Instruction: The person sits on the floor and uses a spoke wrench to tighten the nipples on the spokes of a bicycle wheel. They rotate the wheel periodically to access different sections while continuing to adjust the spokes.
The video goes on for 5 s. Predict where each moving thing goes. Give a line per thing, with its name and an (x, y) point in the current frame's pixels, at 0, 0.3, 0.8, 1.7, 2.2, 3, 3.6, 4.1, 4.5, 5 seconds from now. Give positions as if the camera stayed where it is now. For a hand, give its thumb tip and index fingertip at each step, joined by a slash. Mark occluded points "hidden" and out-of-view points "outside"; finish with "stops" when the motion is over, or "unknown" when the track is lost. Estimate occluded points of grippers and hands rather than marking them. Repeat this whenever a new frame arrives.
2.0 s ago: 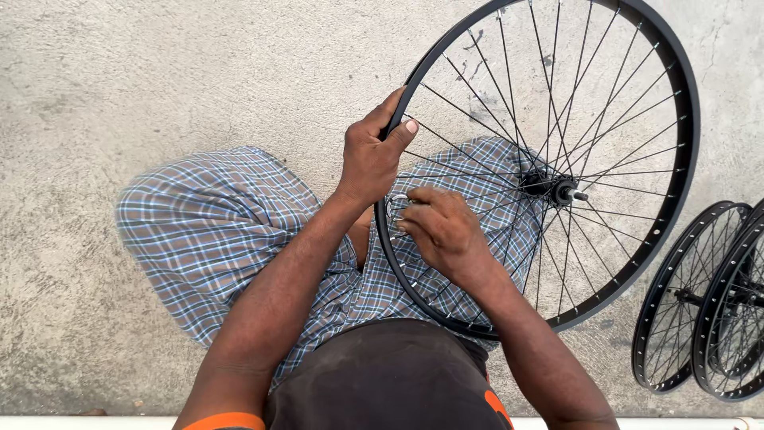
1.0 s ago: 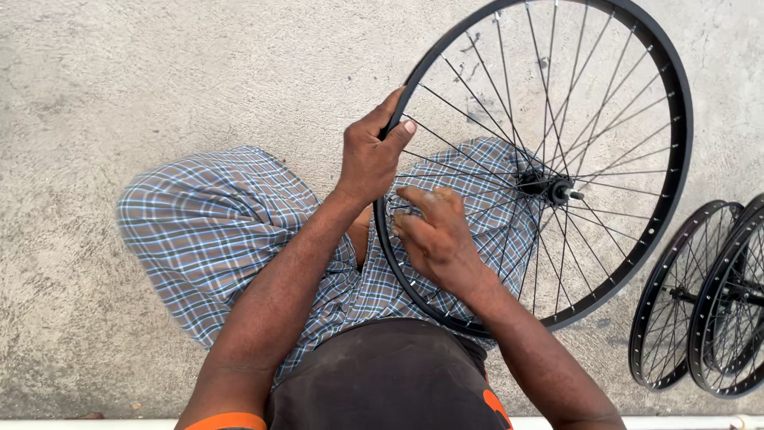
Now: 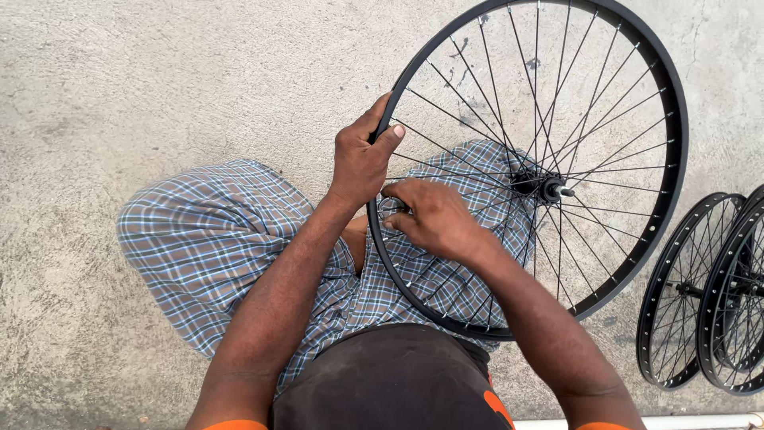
black spoked bicycle wheel: (534, 174) (541, 171) (537, 175) (554, 161) (553, 160) (550, 173) (542, 181) (529, 174) stops
round silver spoke wrench: (392, 208) (394, 200) (392, 210) (398, 205) (393, 207) (401, 212) (427, 201) (394, 218) (395, 224) (390, 219)
right hand: (387, 218)/(389, 188) (394, 215)/(400, 206) (393, 208)/(392, 199) (401, 216)/(399, 192) (399, 213)/(399, 197) (403, 222)/(400, 203) (426, 202)/(426, 198) (395, 233)/(393, 220) (388, 236)/(395, 211) (389, 235)/(399, 210)

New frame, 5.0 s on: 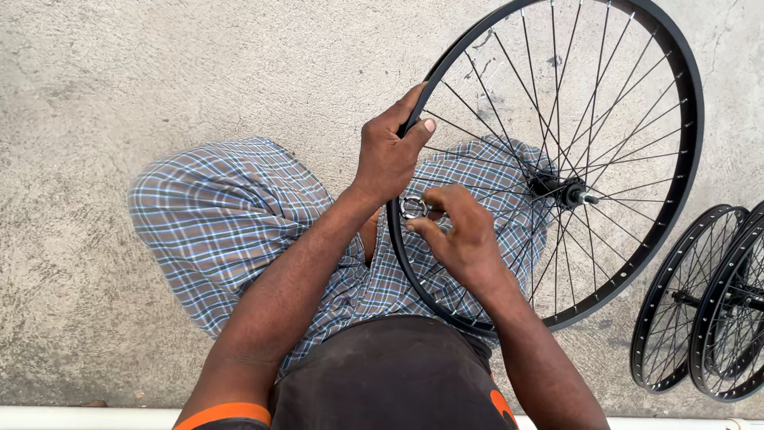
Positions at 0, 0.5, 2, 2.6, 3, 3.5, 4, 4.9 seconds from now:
black spoked bicycle wheel: (553, 174) (559, 168) (571, 171) (557, 169) (566, 171) (562, 171) (569, 175) (584, 146)
round silver spoke wrench: (413, 208) (418, 206) (419, 217) (411, 217) (414, 223) (417, 220) (423, 221) (448, 180)
left hand: (431, 126)/(423, 85) (431, 118)/(422, 77) (437, 111)/(428, 73) (431, 111)/(425, 70) (437, 113)/(429, 75) (435, 113)/(425, 74) (435, 115)/(428, 77) (462, 69)/(459, 29)
right hand: (410, 225)/(424, 199) (415, 220)/(416, 203) (420, 233)/(421, 225) (414, 238)/(419, 227) (415, 232)/(427, 219) (414, 236)/(413, 201) (423, 244)/(424, 232) (443, 196)/(445, 172)

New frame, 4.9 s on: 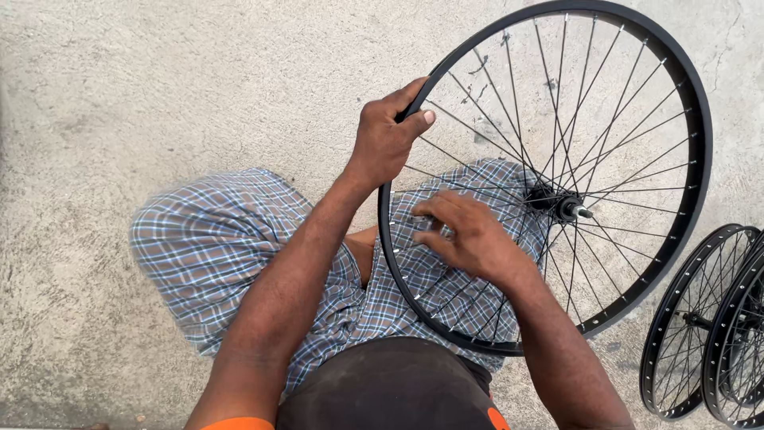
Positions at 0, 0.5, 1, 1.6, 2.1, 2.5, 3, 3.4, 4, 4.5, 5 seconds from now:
black spoked bicycle wheel: (552, 189) (556, 140) (568, 186) (558, 189) (568, 195) (595, 205) (602, 223) (613, 267) (601, 253) (573, 228) (558, 208)
round silver spoke wrench: (423, 220) (409, 150) (412, 184) (408, 184) (414, 192) (429, 202) (435, 215) (463, 239) (441, 241) (409, 236) (401, 217)
left hand: (431, 116)/(428, 78) (427, 86)/(425, 46) (438, 121)/(436, 82) (435, 120)/(431, 83) (444, 124)/(439, 87) (403, 150)/(391, 157) (419, 244)/(414, 237) (373, 242)/(360, 232) (372, 206)/(377, 190) (431, 128)/(418, 127) (428, 145)/(422, 112)
right hand: (419, 236)/(419, 212) (416, 156)/(414, 143) (417, 200)/(415, 185) (405, 207)/(413, 185) (415, 213)/(418, 189) (429, 220)/(435, 214) (433, 230)/(440, 222) (453, 255)/(464, 248) (436, 258)/(444, 251) (410, 253)/(410, 224) (403, 227)/(409, 210)

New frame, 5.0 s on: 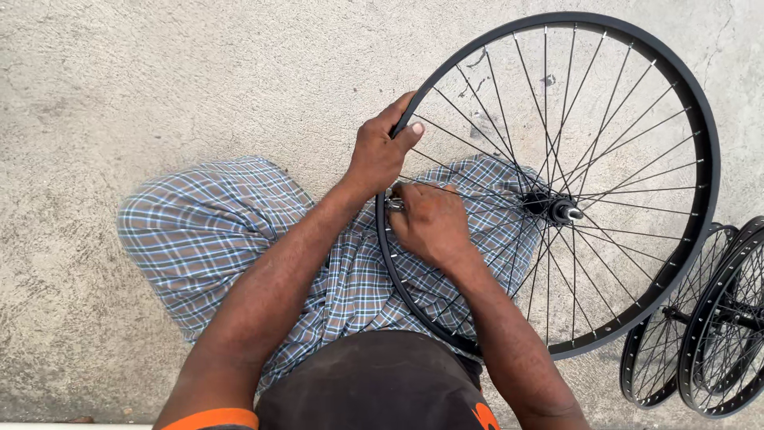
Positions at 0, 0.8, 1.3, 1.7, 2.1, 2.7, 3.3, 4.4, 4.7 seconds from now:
round silver spoke wrench: (395, 202) (401, 197) (396, 198) (399, 187) (412, 165) (401, 193) (402, 198) (400, 192) (438, 153)
left hand: (425, 128)/(420, 94) (427, 121)/(424, 93) (426, 124)/(421, 90) (429, 113)/(424, 77) (425, 121)/(418, 88) (431, 127)/(422, 91) (420, 124)/(420, 99) (427, 118)/(425, 92) (432, 99)/(427, 73)
right hand: (398, 212)/(404, 195) (399, 220)/(402, 207) (406, 201)/(405, 187) (400, 201)/(406, 188) (416, 170)/(418, 156) (406, 194)/(408, 192) (412, 202)/(414, 194) (400, 199)/(413, 191) (429, 170)/(440, 159)

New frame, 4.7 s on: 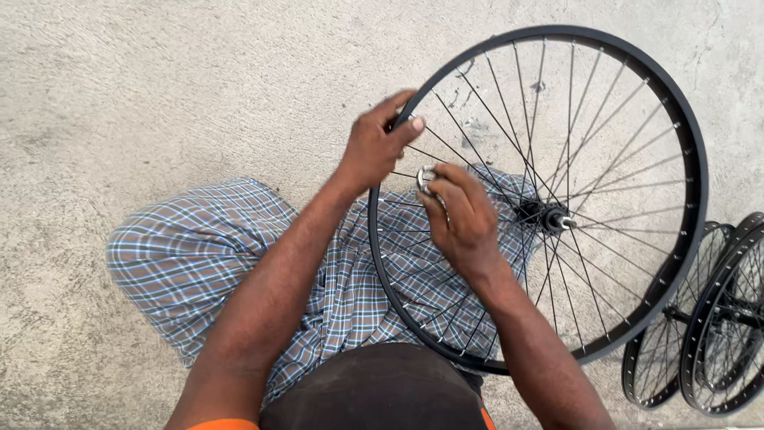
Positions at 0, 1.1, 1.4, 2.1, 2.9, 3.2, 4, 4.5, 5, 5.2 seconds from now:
black spoked bicycle wheel: (543, 208) (541, 215) (537, 219) (541, 226) (538, 225) (536, 227) (534, 225) (540, 218) (539, 224) (537, 227)
round silver spoke wrench: (427, 180) (383, 219) (388, 220) (389, 224) (424, 185) (404, 216) (391, 223) (392, 228) stops
left hand: (421, 123)/(415, 95) (405, 145)/(403, 117) (405, 145)/(404, 117) (401, 149)/(404, 126) (418, 133)/(417, 107) (401, 143)/(409, 121) (399, 144)/(402, 135) (397, 145)/(400, 136) (399, 146)/(401, 139) (403, 147)/(406, 140)
right hand: (419, 197)/(430, 187) (385, 226)/(389, 207) (388, 237)/(392, 208) (394, 230)/(398, 211) (426, 193)/(430, 189) (405, 219)/(404, 207) (390, 251)/(393, 235) (387, 247)/(393, 224) (392, 231)/(398, 219) (392, 245)/(399, 228)

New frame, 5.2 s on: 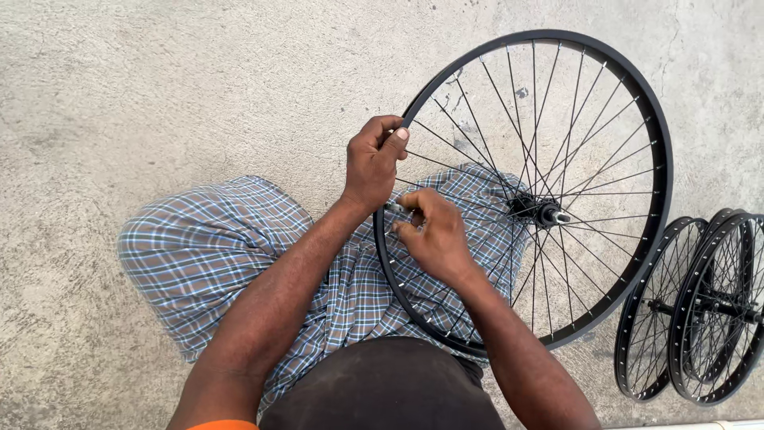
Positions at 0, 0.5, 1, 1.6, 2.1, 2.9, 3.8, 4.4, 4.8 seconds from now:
round silver spoke wrench: (398, 210) (395, 209) (414, 181) (398, 211) (392, 216) (400, 209) (394, 212) (402, 190) (416, 213)
left hand: (404, 133)/(406, 127) (403, 136)/(404, 129) (411, 127)/(408, 108) (414, 136)/(411, 112) (412, 139)/(409, 114) (415, 136)/(412, 116) (413, 141)/(408, 121) (416, 139)/(406, 115) (415, 135)/(414, 113)
right hand: (397, 225)/(403, 209) (408, 215)/(401, 201) (411, 195)/(415, 183) (400, 212)/(393, 203) (394, 230)/(394, 202) (399, 225)/(406, 203) (400, 216)/(400, 206) (401, 198)/(401, 187) (420, 222)/(415, 213)

